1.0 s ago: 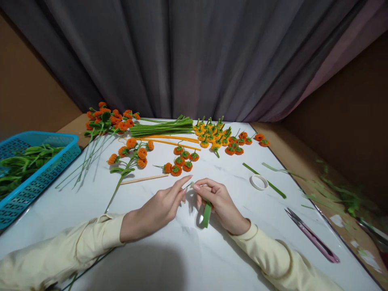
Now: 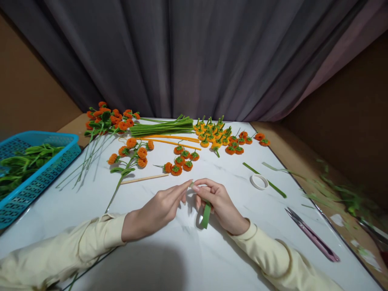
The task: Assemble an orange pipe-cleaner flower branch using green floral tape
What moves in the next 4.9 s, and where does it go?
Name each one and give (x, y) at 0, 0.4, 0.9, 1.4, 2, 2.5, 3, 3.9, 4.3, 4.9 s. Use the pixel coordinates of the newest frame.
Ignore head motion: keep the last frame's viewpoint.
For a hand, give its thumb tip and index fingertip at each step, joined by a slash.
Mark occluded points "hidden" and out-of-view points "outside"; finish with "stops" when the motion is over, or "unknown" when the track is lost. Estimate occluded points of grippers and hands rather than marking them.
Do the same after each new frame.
left hand: (182, 194)/(196, 182) (179, 195)/(196, 181) (182, 196)/(196, 182) (185, 195)/(193, 180) (184, 196)/(194, 186) (183, 196)/(194, 185) (182, 193)/(192, 185) (187, 196)/(191, 195) (185, 194)/(191, 196) (183, 195)/(191, 190)

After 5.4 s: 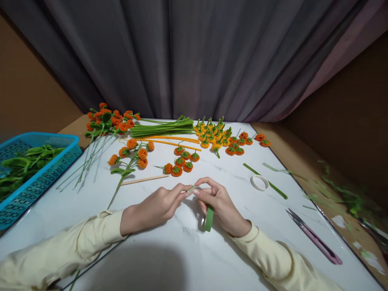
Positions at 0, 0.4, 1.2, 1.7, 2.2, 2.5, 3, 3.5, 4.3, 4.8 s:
green floral tape roll: (208, 218) (208, 218) (206, 218) (206, 218) (205, 217) (208, 212) (211, 217) (211, 213) (219, 197) (216, 194)
thin green stem wire: (116, 245) (120, 244) (124, 248) (125, 248) (127, 250) (124, 250) (132, 249) (137, 247) (140, 237) (146, 232)
left hand: (185, 196)/(191, 191) (185, 197)/(192, 195) (182, 198)/(192, 196) (183, 197)/(191, 201) (196, 208)/(184, 205) (185, 201)/(189, 205) (188, 198)/(191, 209) (194, 194)/(190, 204) (194, 179)/(205, 166) (198, 179)/(204, 168)
right hand: (193, 189)/(195, 187) (193, 189)/(195, 188) (192, 190)/(186, 182) (192, 192)/(186, 190) (195, 193)/(193, 200) (200, 184)/(200, 190) (200, 189)/(194, 190) (198, 184)/(194, 185) (201, 166)/(198, 171) (201, 167)/(194, 164)

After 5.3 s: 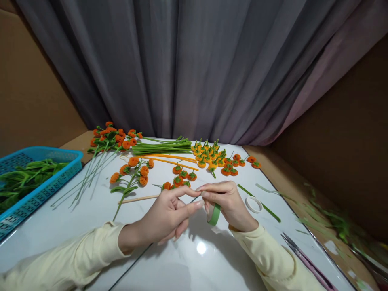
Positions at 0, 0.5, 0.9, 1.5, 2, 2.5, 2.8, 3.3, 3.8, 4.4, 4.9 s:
green floral tape roll: (214, 214) (212, 215) (208, 220) (210, 223) (205, 218) (206, 220) (206, 221) (209, 217) (209, 218) (205, 220) (216, 213)
thin green stem wire: (147, 249) (142, 249) (153, 253) (155, 253) (153, 249) (146, 251) (149, 251) (149, 250) (148, 251) (153, 252) (149, 247)
left hand: (202, 202)/(201, 201) (194, 195)/(204, 186) (194, 198)/(206, 186) (196, 197)/(207, 187) (201, 195)/(211, 186) (196, 190)/(197, 170) (195, 189)/(199, 177) (194, 190)/(198, 176) (190, 195)/(202, 179) (194, 195)/(205, 183) (194, 194)/(200, 178)
right hand: (199, 193)/(196, 191) (197, 187)/(200, 194) (197, 190)/(195, 193) (198, 189)/(196, 199) (197, 188)/(196, 198) (195, 188)/(190, 193) (193, 190)/(194, 201) (197, 184)/(196, 196) (196, 184)/(196, 196) (197, 186)/(195, 197) (202, 185)/(199, 189)

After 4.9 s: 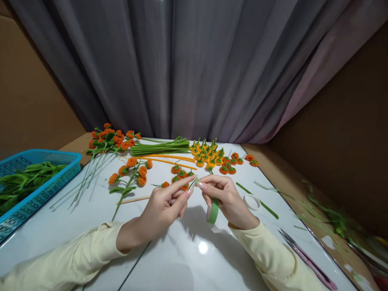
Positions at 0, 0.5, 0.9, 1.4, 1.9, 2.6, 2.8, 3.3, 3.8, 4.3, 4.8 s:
green floral tape roll: (213, 211) (222, 219) (210, 221) (204, 222) (198, 203) (201, 214) (199, 210) (210, 209) (211, 215) (197, 208) (199, 208)
thin green stem wire: (147, 246) (143, 247) (165, 237) (163, 249) (160, 249) (162, 249) (162, 248) (192, 215) (190, 213) (161, 233) (162, 232)
left hand: (191, 193)/(197, 177) (189, 193)/(194, 187) (201, 200)/(195, 211) (209, 226)/(198, 231) (205, 210)/(197, 218) (202, 222)/(193, 227) (202, 223)/(193, 228) (199, 211)/(200, 227) (201, 211)/(202, 220) (194, 197)/(190, 210) (194, 196)/(195, 208)
right hand: (199, 183)/(196, 187) (201, 190)/(200, 196) (207, 195)/(206, 200) (205, 193)/(204, 192) (204, 196)/(202, 196) (200, 201)/(193, 194) (200, 198)/(192, 195) (207, 195)/(204, 199) (212, 188)/(198, 204) (201, 212)/(193, 195) (203, 207)/(197, 194)

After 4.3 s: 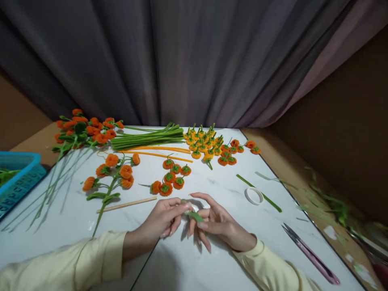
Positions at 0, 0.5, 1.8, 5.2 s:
green floral tape roll: (194, 216) (196, 213) (201, 215) (205, 235)
thin green stem wire: (150, 253) (153, 247) (155, 247) (151, 267)
left hand: (190, 202)/(186, 215) (190, 201)/(192, 210) (198, 213)/(198, 216) (203, 234)/(196, 235)
right hand: (200, 224)/(189, 198) (202, 215)/(193, 195) (207, 213)/(195, 198) (223, 204)/(223, 216)

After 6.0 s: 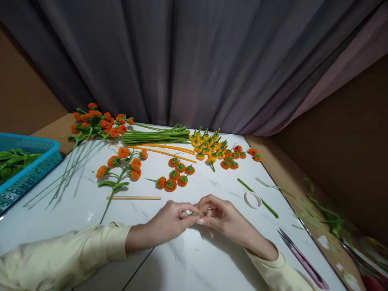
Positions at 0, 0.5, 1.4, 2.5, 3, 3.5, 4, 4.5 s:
green floral tape roll: (199, 213) (200, 216) (208, 215) (202, 219) (203, 219) stops
thin green stem wire: (151, 251) (151, 251) (151, 251) (166, 251) (164, 252) (161, 253) stops
left hand: (201, 217)/(201, 221) (198, 209)/(193, 214) (195, 214)/(194, 201) (194, 210)/(195, 190) (193, 212)/(197, 195) (192, 213)/(197, 197) stops
right hand: (196, 220)/(199, 211) (198, 211)/(195, 213) (208, 200)/(203, 199) (203, 198)/(198, 199) (199, 198)/(196, 204) (200, 197)/(195, 202) (200, 200)/(195, 201) (199, 201)/(196, 202)

